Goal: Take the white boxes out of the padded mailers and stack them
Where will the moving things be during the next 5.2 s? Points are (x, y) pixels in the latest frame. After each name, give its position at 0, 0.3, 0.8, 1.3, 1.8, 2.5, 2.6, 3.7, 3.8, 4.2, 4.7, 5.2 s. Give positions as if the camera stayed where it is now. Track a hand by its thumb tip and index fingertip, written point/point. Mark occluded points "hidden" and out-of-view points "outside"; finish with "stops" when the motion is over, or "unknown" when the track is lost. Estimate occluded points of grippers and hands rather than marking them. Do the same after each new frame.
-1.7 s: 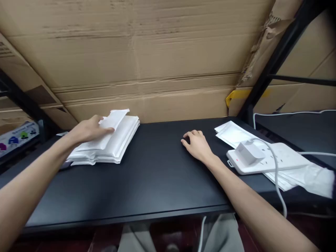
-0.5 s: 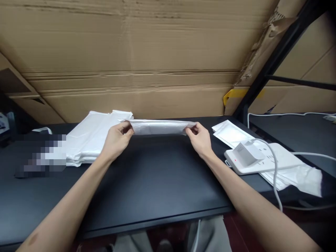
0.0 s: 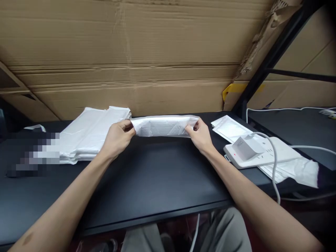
white padded mailer: (164, 127) (162, 125) (176, 129) (179, 132) (185, 134) (191, 142) stops
white padded mailer: (108, 129) (108, 129) (108, 129) (108, 129) (108, 129) (108, 129) (108, 129) (115, 102) (128, 109) (153, 110) (160, 118) (162, 124)
white Hello Kitty box: hidden hidden (128, 136) (152, 155) (149, 140) (155, 132) (155, 132) (154, 137) stops
left hand: (143, 126)/(142, 125) (136, 123)/(136, 120) (112, 111)/(113, 113) (160, 150)/(155, 141) (158, 148)/(154, 146) (155, 147)/(157, 138) (155, 146)/(157, 138) (125, 113)/(110, 105) (139, 115)/(128, 110) (129, 117)/(120, 107) (125, 123)/(130, 119) (142, 132)/(141, 133)
right hand: (186, 126)/(188, 123) (188, 124)/(191, 120) (200, 126)/(199, 119) (183, 136)/(182, 136) (184, 135)/(184, 136) (187, 134)/(186, 131) (187, 133)/(186, 130) (159, 150)/(162, 130) (157, 151)/(161, 127) (179, 126)/(181, 120) (185, 124)/(187, 122) (189, 122)/(189, 122)

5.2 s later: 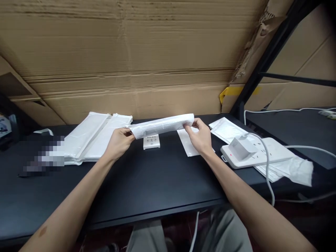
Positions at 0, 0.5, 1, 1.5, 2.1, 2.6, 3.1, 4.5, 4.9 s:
white padded mailer: (160, 126) (157, 124) (157, 123) (195, 123) (194, 132) (190, 132) (189, 133) (184, 133) (184, 133)
white Hello Kitty box: hidden hidden hidden (131, 124) (152, 131) (148, 132) (149, 131) (145, 128) (146, 130)
left hand: (142, 134)/(142, 135) (135, 129)/(138, 128) (131, 125)/(132, 122) (115, 110)/(114, 113) (153, 128)/(149, 121) (149, 143)/(153, 138) (149, 145)/(154, 140) (142, 141)/(152, 138) (136, 133)/(134, 125)
right hand: (186, 124)/(187, 124) (185, 124)/(185, 125) (187, 123)/(195, 121) (207, 131)/(208, 125) (191, 148)/(199, 141) (177, 136)/(180, 129) (180, 137)/(180, 129) (152, 142)/(152, 130) (153, 143)/(154, 128)

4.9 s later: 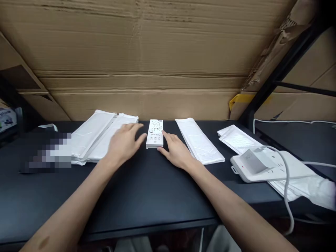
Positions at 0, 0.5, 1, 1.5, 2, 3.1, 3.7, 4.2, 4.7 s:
white padded mailer: (108, 139) (125, 125) (139, 122) (165, 123) (163, 127) (207, 136) (196, 141) (197, 140) (201, 140)
white Hello Kitty box: hidden hidden hidden hidden hidden (126, 122) (135, 128) (138, 132) (146, 131)
left hand: (143, 136)/(141, 127) (131, 125)/(117, 115) (142, 123)/(123, 108) (131, 126)/(135, 125) (142, 131)/(142, 128) (104, 115)/(102, 114) (118, 119)/(116, 115) (122, 120)/(119, 121) (146, 109)/(142, 112)
right hand: (160, 147)/(162, 132) (158, 151)/(160, 136) (167, 140)/(164, 134) (189, 126)/(193, 122) (190, 125)/(190, 127) (221, 141)/(225, 133) (201, 152)/(219, 144) (184, 138)/(186, 131) (186, 137)/(186, 132)

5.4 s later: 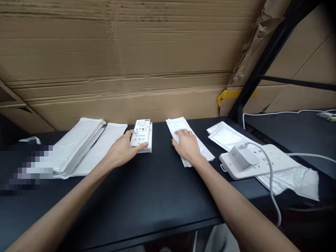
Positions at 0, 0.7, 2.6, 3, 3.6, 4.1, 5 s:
white padded mailer: (101, 148) (101, 148) (105, 129) (128, 126) (144, 130) (148, 132) (143, 133)
white Hello Kitty box: (141, 133) (144, 135) (135, 142) stops
left hand: (147, 142)/(136, 130) (144, 149)/(139, 134) (105, 125)/(102, 118) unknown
right hand: (175, 139)/(176, 133) (175, 139)/(176, 133) (138, 174)/(143, 145) (163, 140)/(164, 133) (174, 131)/(182, 125) (177, 131)/(184, 126) (174, 134)/(175, 134)

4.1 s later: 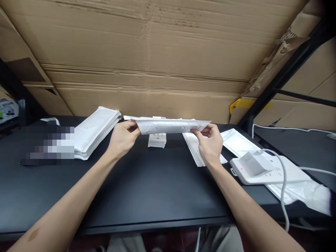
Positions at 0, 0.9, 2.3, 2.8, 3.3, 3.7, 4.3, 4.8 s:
white padded mailer: (169, 125) (164, 125) (192, 119) (193, 120) (202, 138) (198, 139) stops
right hand: (193, 129)/(200, 125) (192, 131)/(193, 131) (205, 129)/(210, 121) (210, 128)/(211, 123) (218, 146)/(225, 136) (212, 141)/(216, 131) (188, 133)/(186, 133) (189, 133)/(186, 133)

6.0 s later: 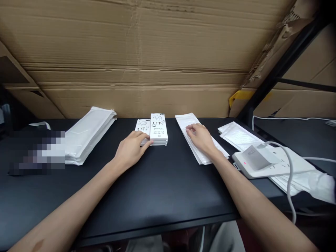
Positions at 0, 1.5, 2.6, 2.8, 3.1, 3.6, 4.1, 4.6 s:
white padded mailer: (86, 132) (86, 132) (86, 132) (86, 132) (84, 132) (122, 100) (143, 113) (155, 120)
left hand: (152, 141)/(149, 141) (151, 144)/(149, 141) (150, 142)/(148, 139) (130, 128)/(127, 126) (95, 133)/(76, 125) (133, 112)/(129, 112) (124, 113)/(110, 102) (125, 124)/(129, 121)
right hand: (189, 129)/(186, 129) (188, 129)/(186, 129) (189, 129)/(186, 130) (190, 128)/(188, 129) (192, 125)/(189, 127) (161, 153)/(166, 131) (182, 129)/(182, 120) (189, 124)/(190, 120)

